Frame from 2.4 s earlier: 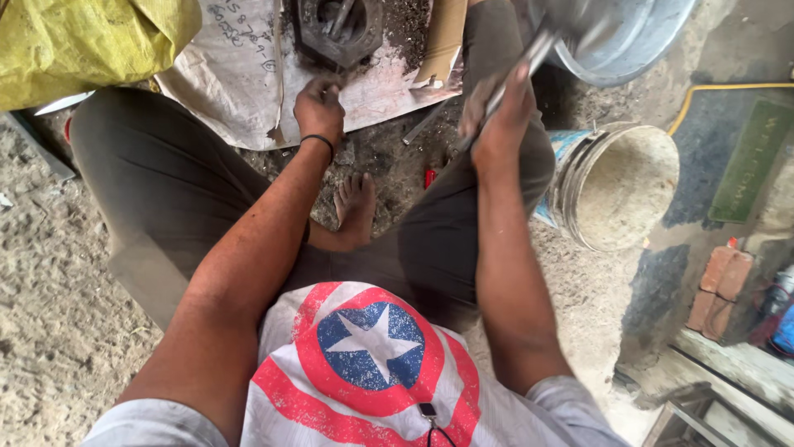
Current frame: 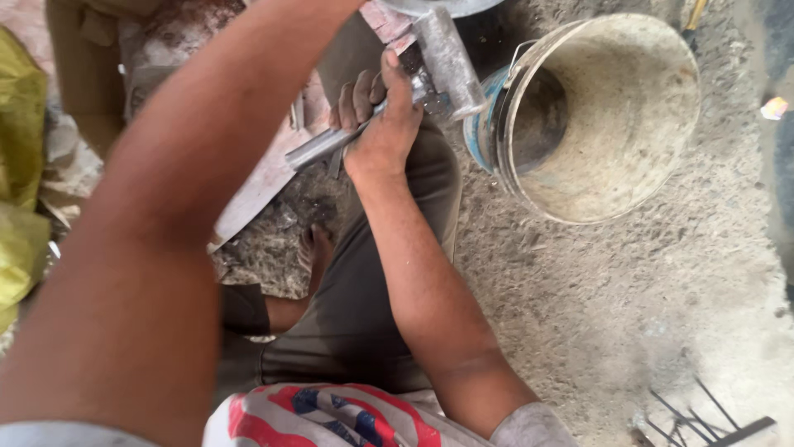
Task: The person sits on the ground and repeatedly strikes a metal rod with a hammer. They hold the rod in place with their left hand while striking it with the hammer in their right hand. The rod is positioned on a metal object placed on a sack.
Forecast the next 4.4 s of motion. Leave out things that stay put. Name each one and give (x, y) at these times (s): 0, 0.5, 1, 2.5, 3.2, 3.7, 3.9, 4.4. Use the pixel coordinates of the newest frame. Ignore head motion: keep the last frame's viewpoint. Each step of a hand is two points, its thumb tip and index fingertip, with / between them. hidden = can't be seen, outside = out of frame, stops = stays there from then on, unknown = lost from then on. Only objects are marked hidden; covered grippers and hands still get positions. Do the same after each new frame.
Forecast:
steel hammer with metal handle: (407, 97) (380, 91) (284, 108) (232, 95) (220, 104) (267, 85) (307, 70) (313, 94)
thin copper-brown rod: hidden (223, 135) (251, 135) (265, 126) (265, 127) (259, 130) (257, 130) (252, 141)
right hand: (393, 59)/(384, 98) (353, 57)/(360, 100) (265, 123)/(281, 138) (203, 54)/(229, 94) (177, 65)/(218, 105) (251, 38)/(257, 83) (296, 60)/(308, 104) (313, 65)/(317, 107)

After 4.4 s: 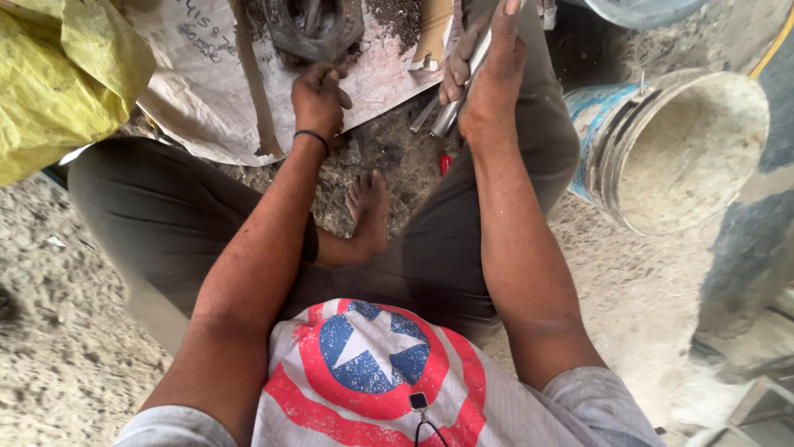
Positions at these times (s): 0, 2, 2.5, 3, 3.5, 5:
steel hammer with metal handle: (486, 37) (674, 73) (634, 57) (483, 4) (407, 17) outside
right hand: (517, 9)/(472, 51) (684, 54)/(617, 62) (636, 36)/(580, 54) (464, 4)/(444, 45) (348, 6)/(360, 33) outside/(376, 9)

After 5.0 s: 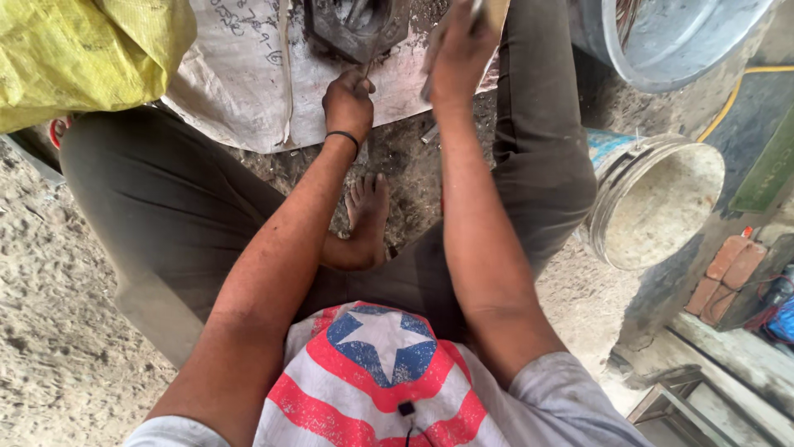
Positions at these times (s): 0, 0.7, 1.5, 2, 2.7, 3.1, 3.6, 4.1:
steel hammer with metal handle: (475, 10) (474, 25) (475, 29) (440, 31) (429, 31) (460, 37) (547, 72) (582, 67)
left hand: (364, 81)/(369, 86) (369, 74)/(374, 77) (360, 79)/(361, 69) (347, 88)/(351, 65) (351, 85)/(352, 64) (353, 77)/(355, 60) (360, 68)/(369, 76) (182, 106)/(188, 75)
right hand: outside/(440, 30) outside/(459, 25) (472, 3)/(441, 37) (426, 13)/(413, 51) (421, 6)/(411, 53) (464, 6)/(436, 44) (561, 67)/(512, 102) (594, 67)/(545, 77)

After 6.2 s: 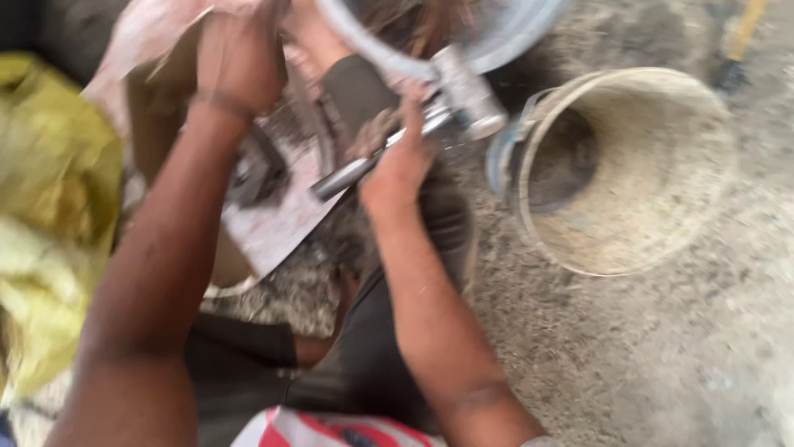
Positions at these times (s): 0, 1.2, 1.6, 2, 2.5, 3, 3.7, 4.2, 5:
steel hammer with metal handle: (418, 127) (210, 167) (249, 137) (253, 153) (234, 172) (242, 151) (238, 167) (272, 133) (326, 130)
thin copper-brown rod: hidden (284, 176) (283, 174) (285, 179) (287, 188) (284, 180) (283, 183) (284, 188) (145, 288)
right hand: (417, 88)/(397, 133) (189, 188)/(205, 187) (229, 134)/(254, 149) (225, 147)/(266, 167) (208, 169)/(233, 169) (202, 163)/(230, 159) (209, 156)/(254, 175) (259, 141)/(278, 172) (311, 140)/(325, 169)

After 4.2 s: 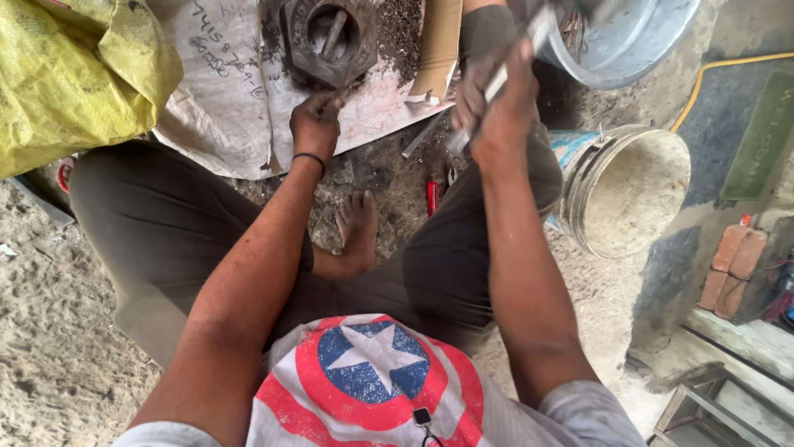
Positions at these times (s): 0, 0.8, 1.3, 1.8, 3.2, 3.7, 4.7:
steel hammer with metal handle: (530, 43) (504, 65) (514, 61) (513, 74) (527, 107) (514, 89) (484, 32)
thin copper-brown rod: (344, 92) (182, 120) outside hidden hidden hidden hidden
thin copper-brown rod: hidden hidden hidden hidden hidden (306, 100) (326, 88)
left hand: (335, 99)/(337, 101) (348, 99)/(350, 91) outside outside unknown
right hand: (520, 43)/(481, 77) (488, 65)/(465, 96) (506, 52)/(482, 90) (502, 73)/(484, 62) (558, 74)/(517, 96) (524, 48)/(495, 82) (437, 35)/(425, 52)

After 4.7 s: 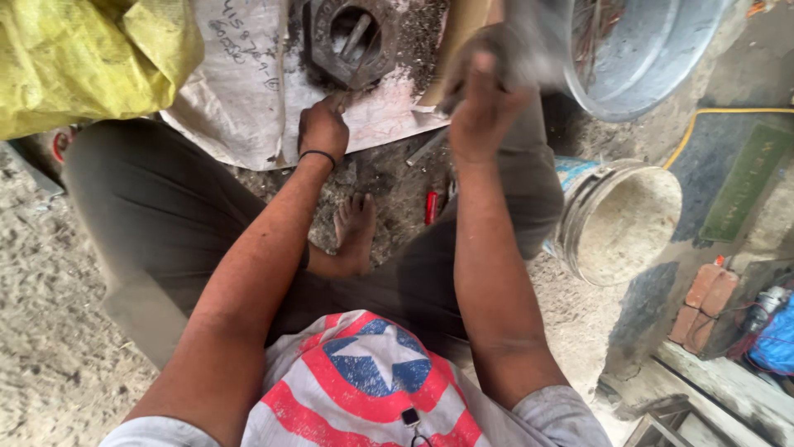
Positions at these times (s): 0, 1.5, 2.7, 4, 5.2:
steel hammer with metal handle: (511, 60) (405, 52) (476, 73) (402, 47) (489, 100)
left hand: (337, 110)/(343, 99) (348, 119)/(353, 116) (333, 109)/(335, 108) (334, 111)/(334, 104) (122, 80)/(125, 46)
right hand: (471, 57)/(454, 69) (389, 38)/(385, 80) (461, 87)/(445, 112) (398, 31)/(390, 65) (485, 105)/(463, 122)

